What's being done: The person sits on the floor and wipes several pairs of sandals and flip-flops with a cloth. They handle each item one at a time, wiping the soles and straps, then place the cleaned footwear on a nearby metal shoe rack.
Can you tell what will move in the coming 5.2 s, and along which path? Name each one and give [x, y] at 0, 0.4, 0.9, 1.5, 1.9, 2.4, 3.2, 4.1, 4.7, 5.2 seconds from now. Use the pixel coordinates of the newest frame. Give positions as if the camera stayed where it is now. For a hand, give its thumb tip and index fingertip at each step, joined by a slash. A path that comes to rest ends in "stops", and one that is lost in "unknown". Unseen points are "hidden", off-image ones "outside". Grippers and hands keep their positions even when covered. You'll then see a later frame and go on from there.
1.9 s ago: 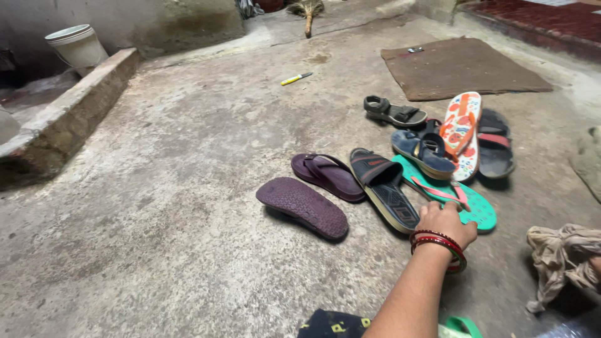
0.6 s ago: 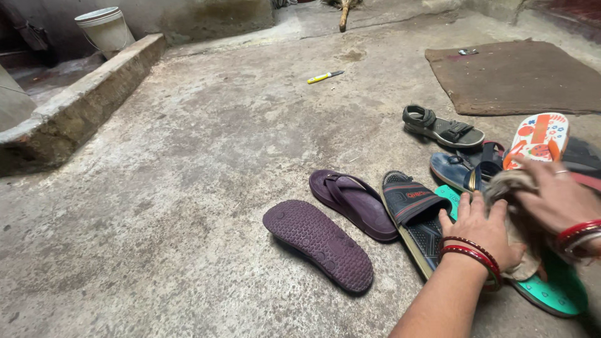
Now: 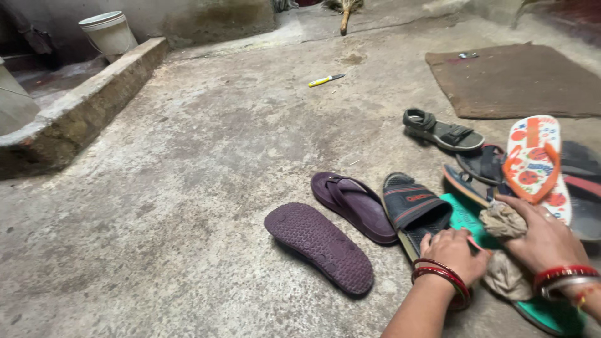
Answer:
navy blue sandal with gold-striped strap: [481, 191] [561, 258] outside outside outside outside outside outside outside outside
beige wiping cloth: [505, 242] outside outside outside outside outside outside outside outside outside
left hand: [493, 252]/[464, 228] outside/[553, 251] outside outside outside outside outside outside outside outside
right hand: [502, 239]/[502, 196] outside outside outside outside outside outside outside outside outside

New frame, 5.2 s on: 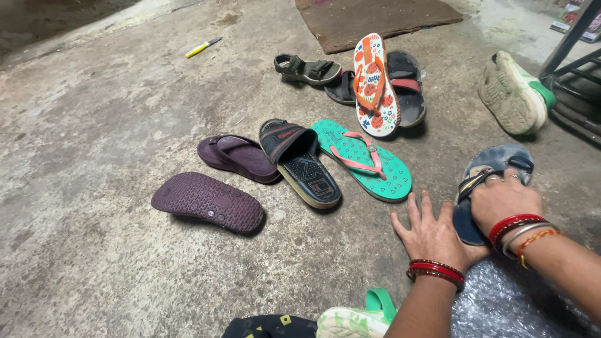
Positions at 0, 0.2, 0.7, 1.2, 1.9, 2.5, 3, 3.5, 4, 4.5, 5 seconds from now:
navy blue sandal with gold-striped strap: [486, 180] [490, 188] [488, 179] [490, 184] [485, 208] [479, 212] [498, 180] [479, 195] [477, 209] [479, 175] [474, 199]
beige wiping cloth: [492, 180] [470, 209] [495, 178] [469, 201] [524, 219] [462, 174] [468, 190] [470, 151] [463, 175] [455, 185] [465, 157]
left hand: [493, 254]/[448, 202] [467, 241]/[444, 203] [490, 252]/[449, 200] [468, 237]/[442, 199] [482, 270]/[438, 213] [490, 238]/[459, 192] [489, 240]/[464, 196] [484, 238]/[460, 199] [484, 239]/[463, 201] [483, 239]/[462, 199] [482, 237]/[459, 197]
right hand: [485, 198]/[487, 195] [484, 237]/[481, 215] [484, 199]/[486, 197] [476, 224]/[473, 203] [539, 203]/[526, 192] [477, 165]/[480, 146] [482, 205]/[479, 182] [485, 153]/[478, 146] [479, 176]/[472, 164] [473, 196]/[468, 183] [476, 156]/[474, 145]

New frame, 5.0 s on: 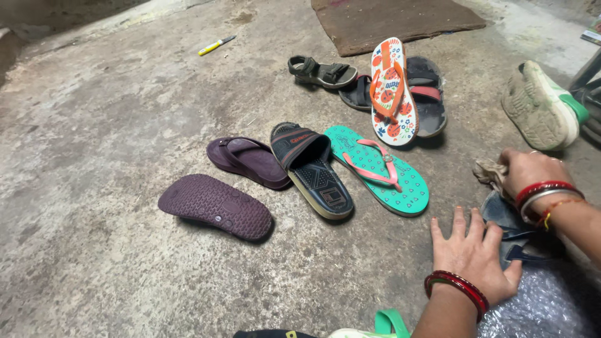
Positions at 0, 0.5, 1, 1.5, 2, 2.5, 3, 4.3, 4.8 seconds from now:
navy blue sandal with gold-striped strap: [505, 223] [515, 242] [513, 225] [517, 223] [517, 220] [511, 219] [510, 230] [499, 189] [464, 185]
beige wiping cloth: [491, 175] [509, 205] [545, 197] [545, 208] [543, 190] [535, 222] [511, 205] [590, 234] [481, 223]
left hand: [513, 267]/[488, 220] [514, 268]/[489, 224] [516, 266]/[489, 220] [515, 269]/[490, 223] [516, 266]/[489, 221] [516, 263]/[487, 219] [518, 266]/[490, 219] [488, 224]/[464, 216] [471, 226]/[451, 221]
right hand: [504, 174]/[501, 162] [531, 210]/[529, 200] [553, 184]/[562, 186] [552, 203]/[549, 193] [553, 190]/[550, 183] [545, 213]/[545, 209] [510, 205]/[512, 198] outside [483, 220]/[484, 206]

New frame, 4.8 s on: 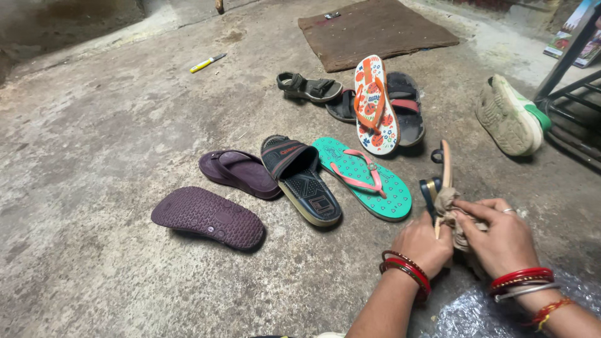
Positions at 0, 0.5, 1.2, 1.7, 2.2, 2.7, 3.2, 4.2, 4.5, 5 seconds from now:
navy blue sandal with gold-striped strap: [439, 186] [467, 200] [470, 208] [465, 212] [462, 214] [457, 213] [458, 209] [497, 201] [534, 210] [518, 204]
beige wiping cloth: [457, 221] [451, 222] [499, 202] [476, 217] [476, 187] [474, 176] [466, 181] [546, 174] [566, 169] [595, 195]
left hand: [447, 223]/[431, 220] [456, 250]/[442, 240] [461, 254]/[445, 240] [455, 258]/[447, 240] [456, 256]/[445, 243] [449, 256]/[442, 244] [453, 257]/[444, 243] [467, 261]/[442, 238] [549, 229]/[506, 187] [526, 235]/[501, 213]
right hand: [458, 218]/[459, 205] [444, 231]/[452, 221] [494, 149]/[499, 146] [478, 198]/[476, 183] [479, 165]/[479, 159] [477, 167]/[480, 160] [469, 198]/[462, 181] [550, 128]/[538, 136] [566, 147]/[570, 144] outside

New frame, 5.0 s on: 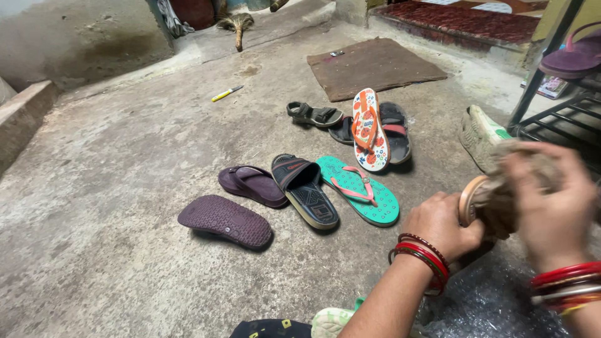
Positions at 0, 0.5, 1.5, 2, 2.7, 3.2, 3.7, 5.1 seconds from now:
navy blue sandal with gold-striped strap: [474, 202] [466, 210] [431, 226] [432, 231] [417, 226] [402, 228] [409, 230] [461, 215]
beige wiping cloth: [512, 188] [497, 217] [458, 223] [473, 241] [480, 255] [434, 221] [451, 225] [520, 201]
left hand: [480, 225]/[463, 210] [459, 228]/[453, 211] [411, 240]/[412, 219] [406, 245]/[406, 222] [404, 237]/[397, 215] [421, 229]/[421, 222] [422, 235]/[422, 228] [451, 268]/[438, 222]
right hand: [514, 161]/[521, 153] [496, 180]/[489, 180] [460, 200]/[458, 195] [478, 200]/[480, 192] [488, 213]/[490, 217] [439, 210]/[443, 204] [465, 216]/[468, 209] [548, 176]/[527, 180]

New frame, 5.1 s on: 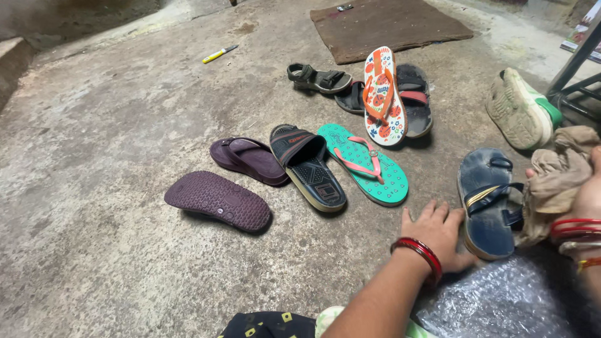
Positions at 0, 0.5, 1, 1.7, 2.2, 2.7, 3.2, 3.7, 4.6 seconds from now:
navy blue sandal with gold-striped strap: [489, 202] [482, 188] [491, 189] [488, 199] [488, 198] [476, 213] [478, 211] [466, 198] [460, 192]
beige wiping cloth: [554, 183] [473, 225] [477, 222] [562, 198] [456, 193] [476, 178] [478, 173] [518, 199] [482, 208]
left hand: [474, 262]/[460, 208] [471, 252]/[441, 206] [479, 259]/[446, 204] [489, 245]/[485, 193] [470, 250]/[467, 221] [469, 250]/[469, 225] [467, 246]/[468, 224] [461, 233]/[456, 212] [462, 235]/[456, 213]
right hand: [596, 154]/[566, 158] [469, 237]/[487, 215] [472, 224]/[481, 210] [581, 183]/[573, 183] [469, 211]/[456, 191] [488, 193]/[480, 181] [487, 180]/[484, 169] [518, 191]/[519, 177] [488, 221]/[484, 210]

